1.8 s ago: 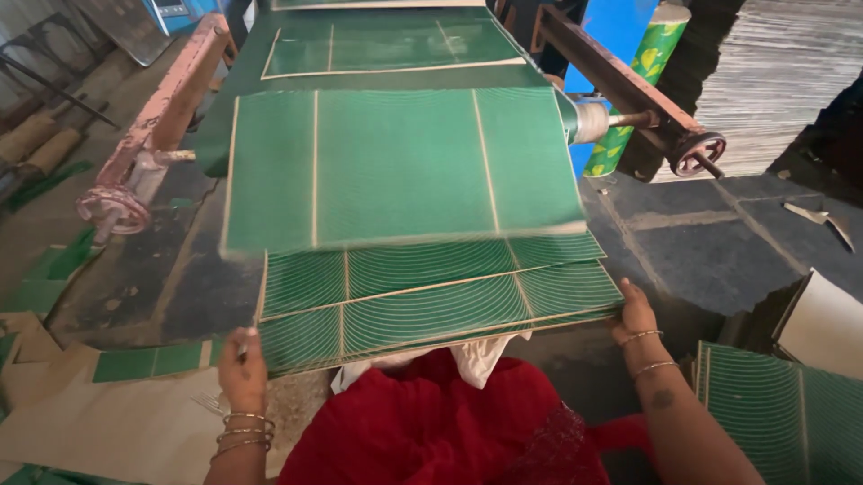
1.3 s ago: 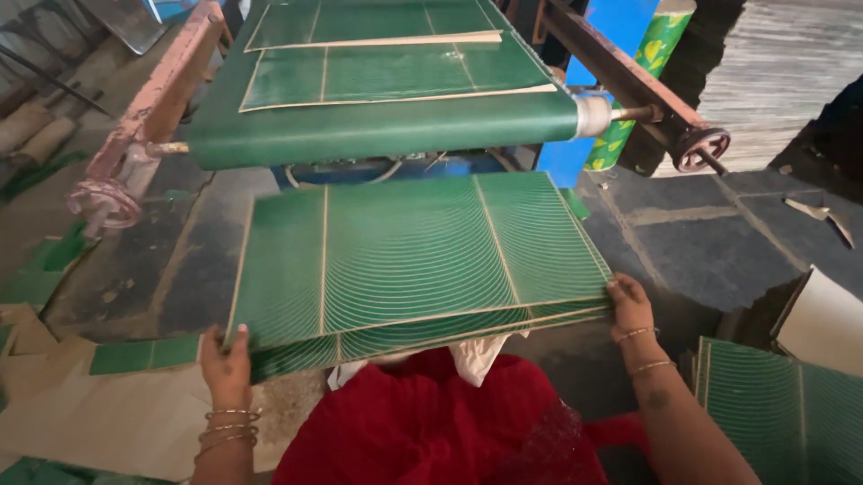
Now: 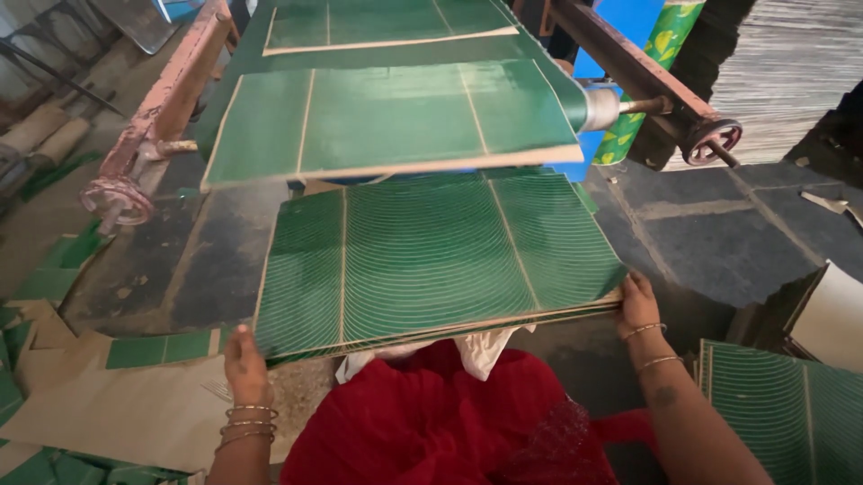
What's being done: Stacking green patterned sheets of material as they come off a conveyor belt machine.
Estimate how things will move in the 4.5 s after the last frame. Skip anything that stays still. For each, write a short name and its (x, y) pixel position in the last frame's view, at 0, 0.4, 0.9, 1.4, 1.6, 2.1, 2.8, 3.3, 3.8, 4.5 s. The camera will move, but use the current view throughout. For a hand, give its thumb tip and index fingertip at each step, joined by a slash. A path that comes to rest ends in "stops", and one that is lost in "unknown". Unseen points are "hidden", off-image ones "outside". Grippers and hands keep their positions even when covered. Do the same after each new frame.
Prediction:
stack of green patterned sheets: (431, 260) (432, 286) (424, 261) (432, 263) (431, 282) (429, 301) (434, 252) (432, 269) (421, 260) (434, 298)
right hand: (628, 274)/(622, 270) (644, 267)/(621, 267) (631, 268)/(618, 271) (660, 269)/(625, 271) (649, 269)/(624, 273) (629, 269)/(627, 268) (634, 265)/(632, 268) (628, 267)/(621, 269) (627, 265)/(624, 266) (651, 262)/(649, 264)

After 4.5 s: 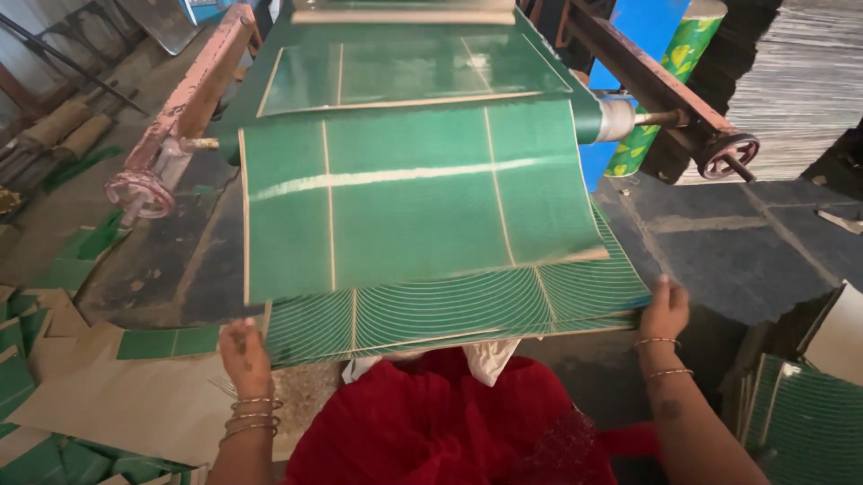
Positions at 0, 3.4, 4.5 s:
stack of green patterned sheets: (445, 304) (424, 308) (443, 279)
left hand: (252, 322)/(246, 327) (458, 344)/(444, 311) (257, 321)/(245, 320)

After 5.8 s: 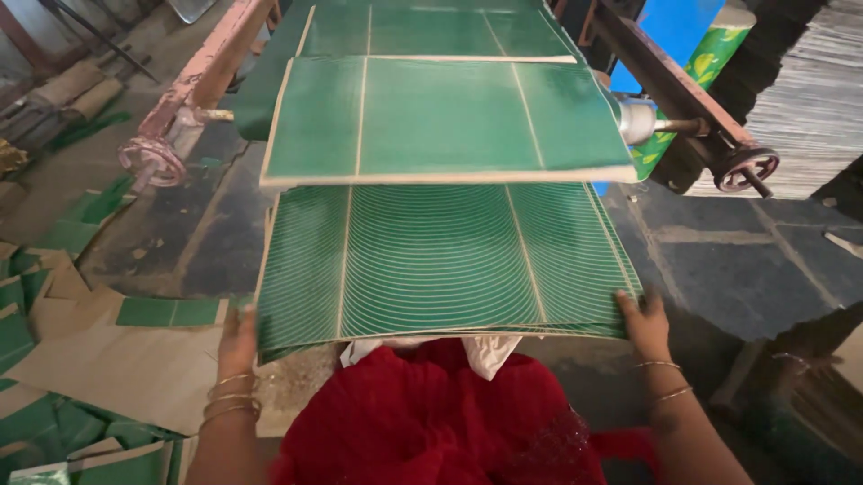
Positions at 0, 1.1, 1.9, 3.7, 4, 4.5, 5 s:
stack of green patterned sheets: (438, 259) (450, 272) (448, 255) (418, 242) (426, 265) (437, 272) (428, 297)
left hand: (257, 303)/(238, 300) (254, 297)/(256, 307) (273, 294)/(264, 294) (273, 265)/(285, 263) (246, 272)/(254, 269) (238, 299)/(237, 298) unknown
right hand: (617, 293)/(643, 284) (654, 292)/(648, 295) (655, 292)/(651, 291) (632, 298)/(633, 289) (636, 298)/(637, 293) (636, 304)/(642, 297) (660, 297)/(660, 294)

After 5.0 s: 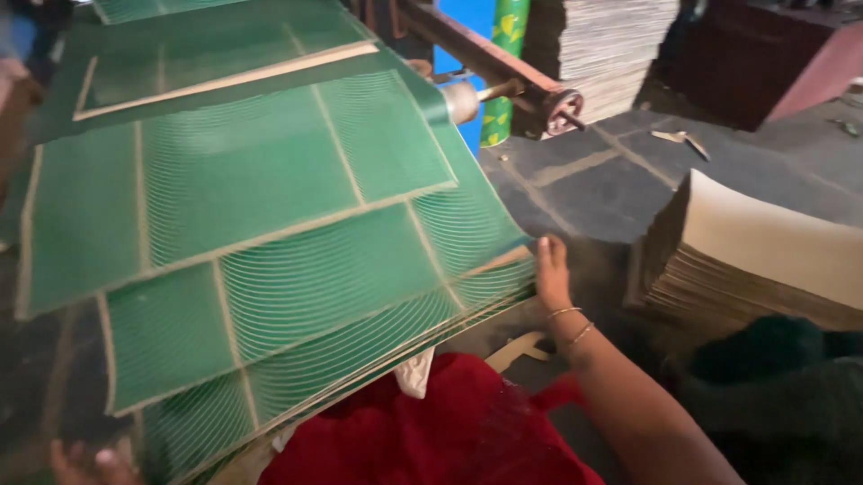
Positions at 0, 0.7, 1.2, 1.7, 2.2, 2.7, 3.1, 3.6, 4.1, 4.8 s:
stack of green patterned sheets: (337, 330) (333, 296) (342, 296) (334, 293) (345, 295) (334, 285) (330, 286) (340, 302) (337, 285) (354, 314)
right hand: (542, 242)/(543, 237) (534, 245)/(535, 241) (542, 245)/(547, 240) (536, 238)/(537, 231) (536, 239)/(534, 239) (547, 231)/(544, 223) (547, 234)/(542, 225) (446, 320)/(443, 275) (437, 334)/(442, 283) (431, 346)/(425, 290)

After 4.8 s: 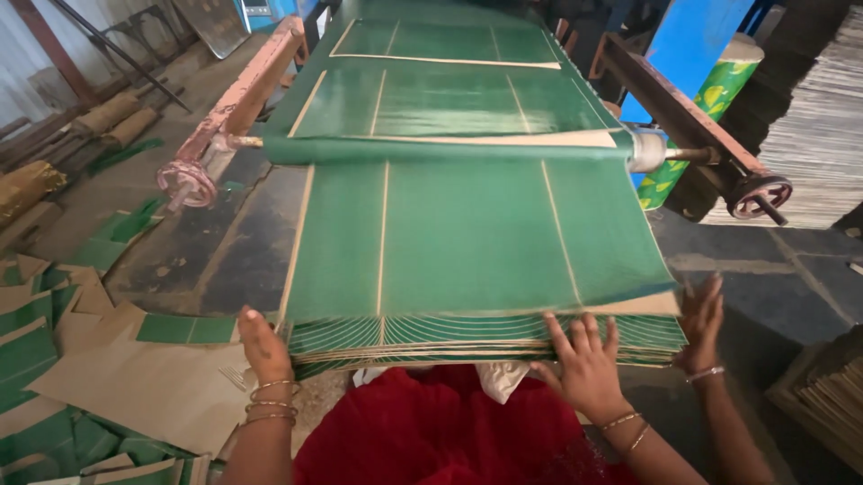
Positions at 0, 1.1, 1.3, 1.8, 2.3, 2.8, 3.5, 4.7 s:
stack of green patterned sheets: (475, 303) (469, 269) (470, 269) (470, 300) (463, 267) (492, 306) (630, 365) outside
stack of green patterned sheets: hidden hidden hidden hidden hidden hidden (470, 267) (483, 301)
left hand: (254, 312)/(251, 304) (275, 310)/(275, 306) (275, 309)/(276, 309) (269, 308)/(244, 299) (269, 305)/(266, 300) (286, 305)/(277, 299) (298, 309)/(301, 295) (298, 325)/(301, 306)
right hand: (533, 362)/(548, 309) (539, 357)/(564, 317) (540, 355)/(566, 321) (538, 355)/(561, 315) (543, 348)/(566, 314) (547, 347)/(571, 308) (582, 376)/(582, 316) (568, 393)/(535, 341)

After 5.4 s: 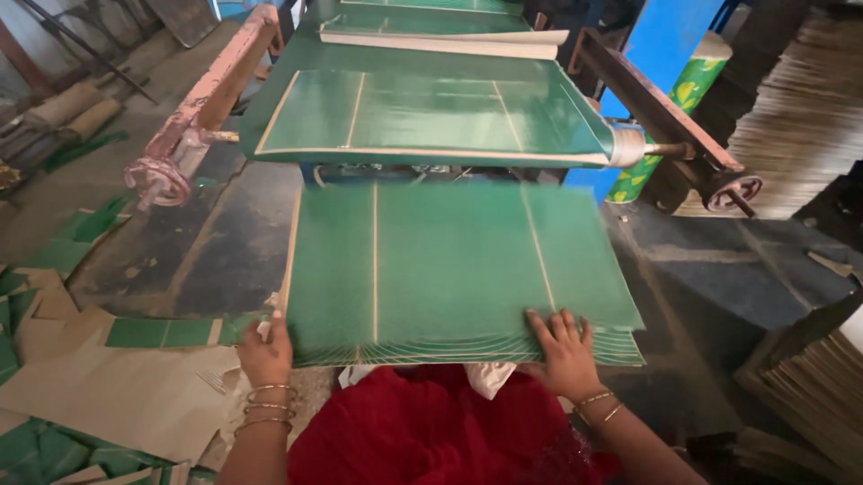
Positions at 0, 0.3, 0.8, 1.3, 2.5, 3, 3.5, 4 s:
stack of green patterned sheets: (456, 273) (455, 291) (438, 277) (441, 271) (461, 302) (449, 269) (458, 287) (455, 267)
left hand: (279, 317)/(255, 323) (279, 319)/(262, 323) (272, 320)/(248, 324) (245, 244)/(231, 242) (294, 332)/(270, 312) (285, 313)/(271, 312) (277, 318)/(272, 321) (266, 315)/(264, 310)
right hand: (519, 365)/(529, 307) (494, 377)/(501, 317) (510, 368)/(517, 308) (636, 237)/(615, 235) (628, 305)/(658, 306) (628, 311)/(632, 315) (642, 305)/(638, 312) (636, 303)/(630, 307)

